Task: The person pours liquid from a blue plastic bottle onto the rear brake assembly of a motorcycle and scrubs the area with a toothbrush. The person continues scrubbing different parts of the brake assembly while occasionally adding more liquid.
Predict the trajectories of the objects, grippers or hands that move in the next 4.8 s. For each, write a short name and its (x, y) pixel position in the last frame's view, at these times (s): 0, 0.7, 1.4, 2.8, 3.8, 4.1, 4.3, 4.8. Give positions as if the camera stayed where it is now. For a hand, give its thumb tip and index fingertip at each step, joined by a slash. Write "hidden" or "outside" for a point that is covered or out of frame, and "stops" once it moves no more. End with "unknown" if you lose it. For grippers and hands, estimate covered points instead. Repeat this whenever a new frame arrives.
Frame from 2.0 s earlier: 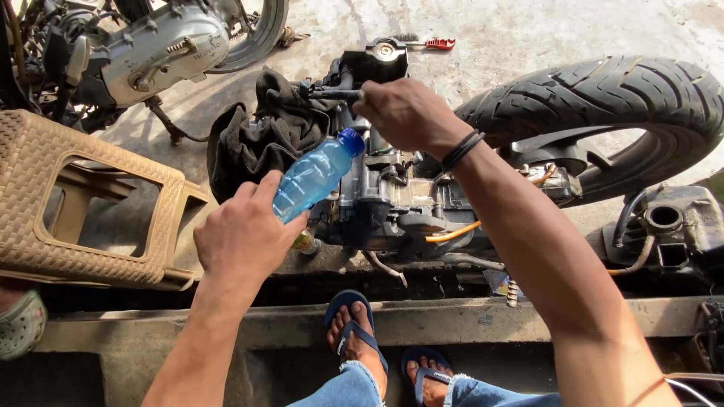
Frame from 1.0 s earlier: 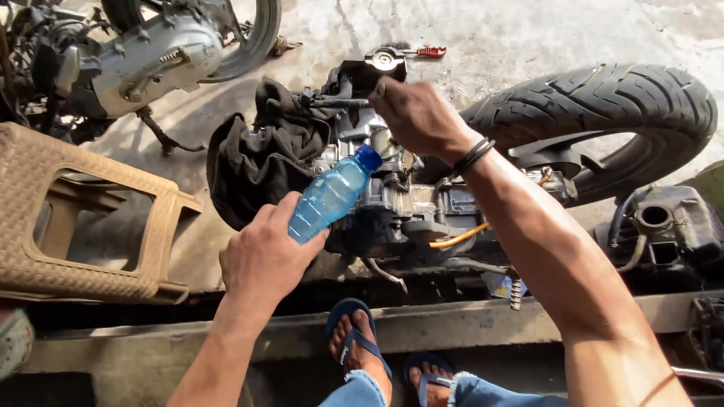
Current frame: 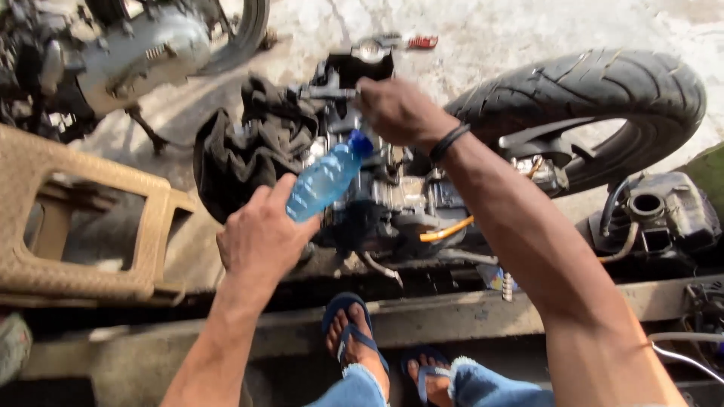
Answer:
blue plastic bottle: (326, 177) (323, 183) (321, 183) (324, 184) (307, 173) (309, 181) (309, 178) (310, 193)
white toothbrush: (352, 89) (342, 99) (346, 81) (359, 70) (340, 85) (331, 78) (326, 78) (303, 97)
left hand: (322, 216)/(291, 179) (321, 219)/(288, 182) (318, 221)/(288, 184) (324, 218)/(295, 188) (300, 210)/(271, 172) (301, 221)/(274, 175) (301, 217)/(273, 173) (299, 234)/(273, 187)
right hand: (351, 103)/(368, 115) (336, 108)/(361, 123) (340, 85)/(361, 106) (356, 64)/(365, 93) (336, 94)/(351, 109) (328, 83)/(348, 99) (322, 85)/(345, 101) (302, 106)/(330, 120)

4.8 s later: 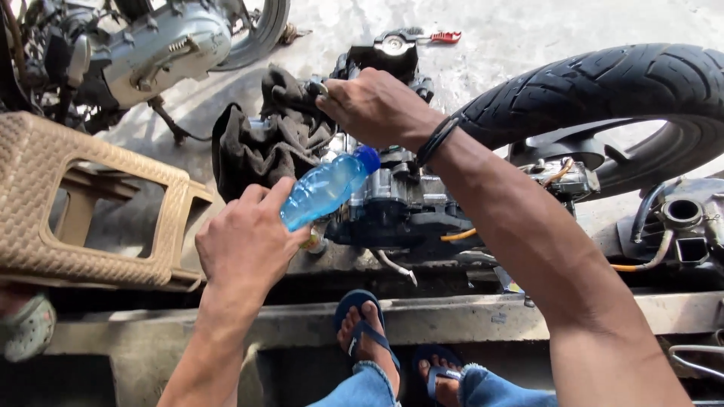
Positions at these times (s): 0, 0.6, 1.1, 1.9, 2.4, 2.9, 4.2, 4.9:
blue plastic bottle: (326, 190) (323, 190) (331, 191) (332, 191) (331, 188) (330, 188) (356, 201) (346, 205)
white toothbrush: (322, 90) (464, 138) (441, 149) (443, 140) (438, 145) (457, 142) (462, 171) (465, 172)
left hand: (313, 231)/(289, 182) (316, 228)/(289, 187) (325, 228)/(297, 189) (331, 221)/(300, 188) (313, 215)/(293, 185) (300, 219)/(296, 178) (322, 232)/(325, 185) (298, 203)/(324, 181)
right hand: (321, 100)/(349, 115) (487, 114)/(493, 123) (464, 132)/(467, 136) (470, 121)/(470, 125) (469, 126)/(470, 129) (489, 123)/(489, 128) (488, 159)/(490, 166) (495, 160)/(491, 164)

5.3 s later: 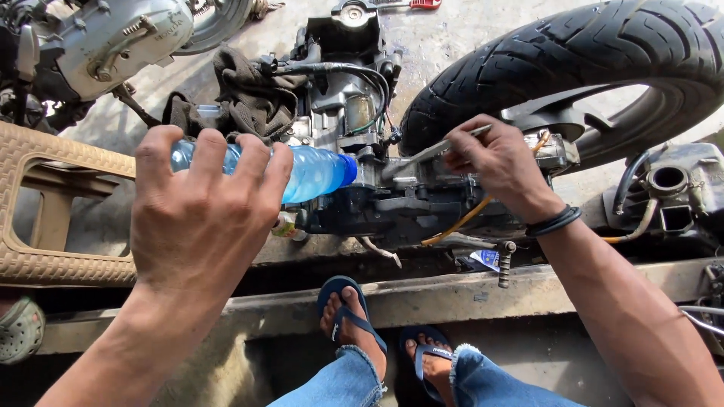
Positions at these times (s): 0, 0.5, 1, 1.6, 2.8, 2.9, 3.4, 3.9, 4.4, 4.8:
blue plastic bottle: (277, 172) (279, 175) (284, 173) (302, 177) (332, 201) (334, 200) (340, 202) (337, 205) (334, 204) (348, 203)
white toothbrush: (433, 151) (427, 171) (429, 163) (448, 165) (449, 165) (455, 161) (424, 174) (426, 177) (432, 183) (434, 171)
left hand: (239, 166)/(266, 142) (246, 169)/(278, 144) (257, 156)/(283, 149) (279, 162)/(308, 155) (309, 229)/(297, 187) (317, 229)/(298, 189) (325, 225)/(303, 189) (324, 231)/(300, 193) (318, 240)/(295, 194) (322, 243)/(309, 194)
right hand: (450, 137)/(449, 142) (450, 156)/(448, 161) (456, 148)/(454, 154) (477, 147)/(472, 150) (464, 154)/(462, 157) (474, 155)/(473, 158) (436, 179)/(439, 194) (444, 187)/(456, 204) (456, 188)/(455, 207) (452, 180)/(455, 199)

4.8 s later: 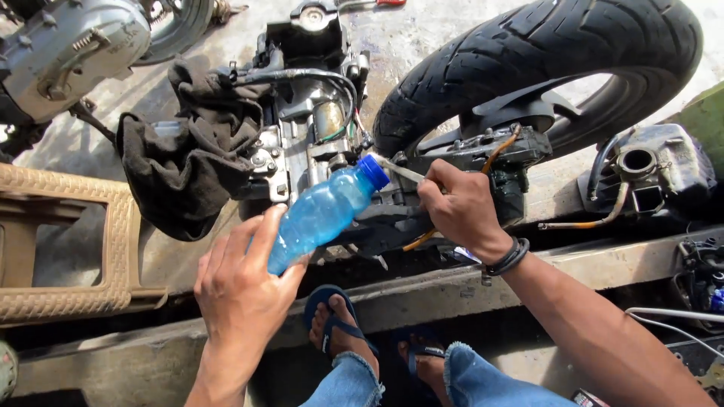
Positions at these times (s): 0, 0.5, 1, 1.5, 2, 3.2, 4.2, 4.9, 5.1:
blue plastic bottle: (322, 215) (341, 250) (325, 219) (329, 229) (330, 226) (332, 227) (341, 225) (332, 195) (330, 195)
white toothbrush: (408, 174) (466, 184) (462, 158) (452, 151) (444, 169) (451, 171) (474, 168) (465, 169) (467, 172)
left hand: (299, 258)/(280, 209) (339, 282)/(321, 240) (325, 265)/(295, 209) (325, 272)/(301, 227) (325, 270)/(301, 222) (327, 270)/(303, 223) (332, 269)/(306, 217) (301, 229)/(303, 174) (305, 233)/(300, 177)
right hand: (427, 183)/(431, 201) (490, 198)/(483, 188) (471, 142)/(471, 145) (483, 128)/(469, 137) (474, 138)/(466, 161) (483, 146)/(474, 166) (514, 153)/(500, 162) (500, 155)/(488, 164) (500, 165)/(491, 167)

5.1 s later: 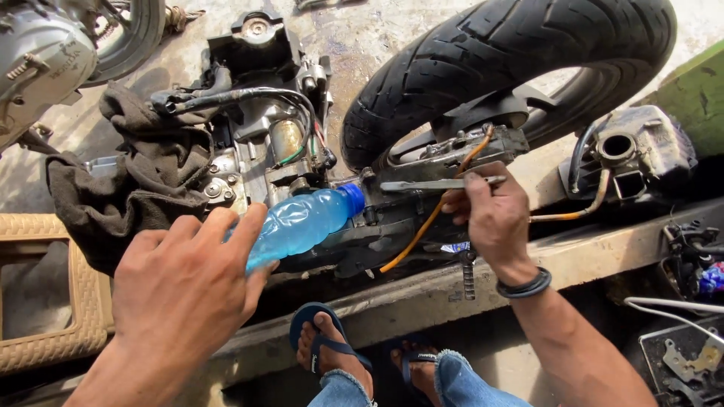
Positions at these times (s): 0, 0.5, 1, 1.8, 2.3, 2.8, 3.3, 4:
white toothbrush: (439, 184) (416, 215) (418, 204) (398, 196) (397, 204) (396, 194) (393, 186) (443, 179)
left hand: (268, 270)/(255, 212) (279, 279)/(251, 224) (279, 281)/(253, 223) (280, 279)/(253, 224) (288, 268)/(266, 203) (278, 267)/(246, 208) (286, 274)/(254, 220) (294, 285)/(256, 230)
right hand: (472, 175)/(463, 177) (439, 237)/(444, 225) (429, 225)/(431, 204) (411, 222)/(407, 195) (418, 231)/(409, 204) (412, 227)/(408, 203) (408, 216)/(402, 189) (443, 201)/(446, 194)

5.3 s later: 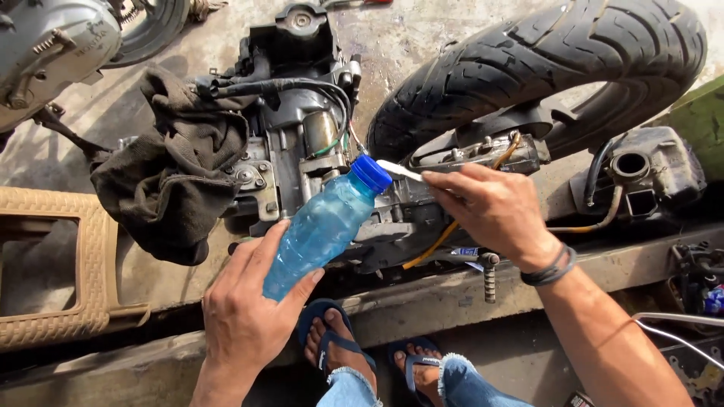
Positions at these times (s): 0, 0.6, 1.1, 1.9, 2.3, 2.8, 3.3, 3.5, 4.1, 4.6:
white toothbrush: (409, 174) (403, 187) hidden hidden hidden hidden hidden hidden hidden hidden
right hand: (434, 192)/(427, 176) (426, 202)/(418, 196) (406, 162)/(429, 197) (417, 159)/(436, 191) (418, 158)/(430, 189) (419, 168)/(442, 185) (436, 155)/(443, 191) (432, 150)/(444, 193) (417, 156)/(436, 192) (437, 154)/(448, 185)

